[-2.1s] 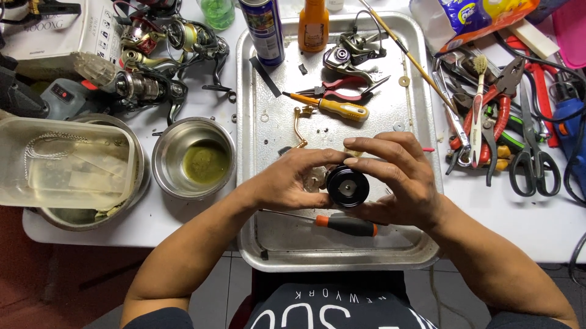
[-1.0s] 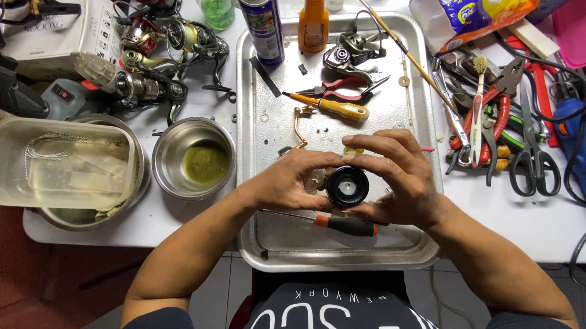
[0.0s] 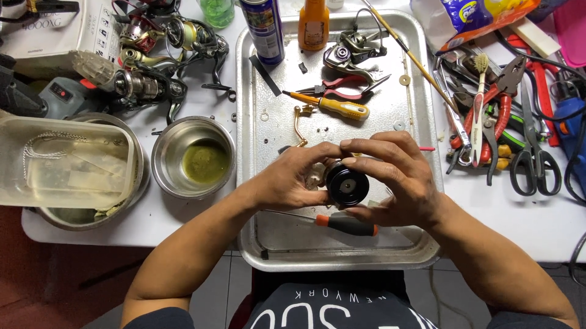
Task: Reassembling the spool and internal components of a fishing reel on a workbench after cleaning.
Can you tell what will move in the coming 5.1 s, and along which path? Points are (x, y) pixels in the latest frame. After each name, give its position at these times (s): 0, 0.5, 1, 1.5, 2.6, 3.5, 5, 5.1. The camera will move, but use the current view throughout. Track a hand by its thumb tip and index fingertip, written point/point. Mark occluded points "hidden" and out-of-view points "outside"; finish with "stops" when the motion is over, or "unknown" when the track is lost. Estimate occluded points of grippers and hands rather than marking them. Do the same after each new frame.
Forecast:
black reel spool: (347, 186) (346, 182) (348, 180) (347, 180) (338, 157) (329, 151) (335, 163) (335, 161)
small crumpled whitish rag: (315, 176) (314, 175) (314, 172) (314, 173) (305, 159) (297, 163) (309, 171) (307, 170)
left hand: (338, 194)/(356, 155) (337, 187)/(355, 147) (339, 192)/(354, 149) (341, 187)/(359, 145) (333, 182)/(339, 133) (323, 173)/(329, 124) (334, 182)/(338, 144) (332, 180)/(337, 143)
right hand: (337, 210)/(342, 162) (335, 206)/(344, 161) (337, 206)/(347, 158) (335, 201)/(346, 159) (385, 140)/(343, 147) (371, 132)/(330, 160) (357, 164)/(350, 162) (359, 165)/(346, 160)

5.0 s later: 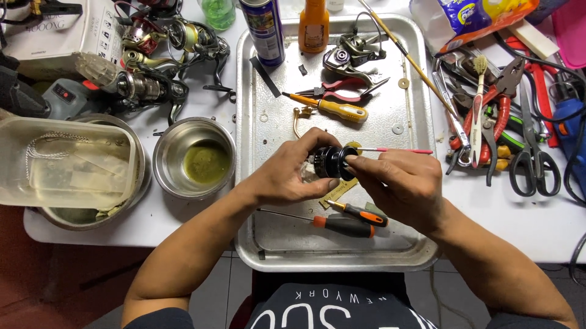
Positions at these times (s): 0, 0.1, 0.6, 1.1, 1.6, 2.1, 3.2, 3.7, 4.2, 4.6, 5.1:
beige drag washer: hidden hidden hidden hidden (355, 165) (357, 161) hidden (340, 166) (337, 171) stops
small crumpled whitish rag: (308, 171) (306, 170) (302, 168) (299, 168) (296, 167) (299, 165) (306, 172) stops
left hand: (333, 181)/(337, 144) (331, 179)/(336, 143) (326, 181)/(335, 145) (323, 182)/(336, 143) (322, 178)/(333, 139) (321, 176)/(332, 138) (331, 184)/(340, 147) (327, 181)/(338, 144) (327, 185)/(342, 148) stops
right hand: (355, 163)/(348, 161) (357, 164)/(344, 160) (353, 186)/(337, 162) (360, 169)/(351, 150) (358, 170)/(346, 139) (362, 162)/(356, 145) (350, 168)/(346, 169) (361, 167)/(356, 171) (358, 176)/(356, 181) (358, 179)/(357, 184) (375, 155)/(372, 149)

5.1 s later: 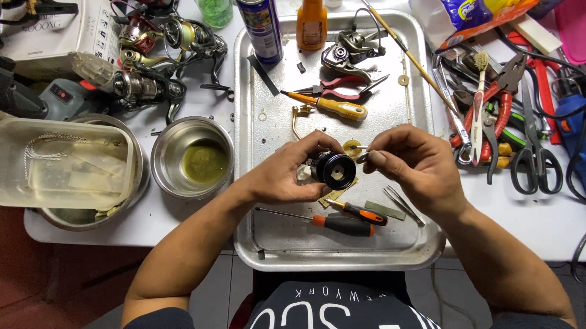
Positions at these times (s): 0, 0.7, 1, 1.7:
shiny silver washer: (363, 158) (346, 169) (337, 170) (331, 170)
right hand: (374, 154)/(371, 148) (347, 172)/(348, 176) (348, 189)/(344, 172) (355, 196)/(352, 162)

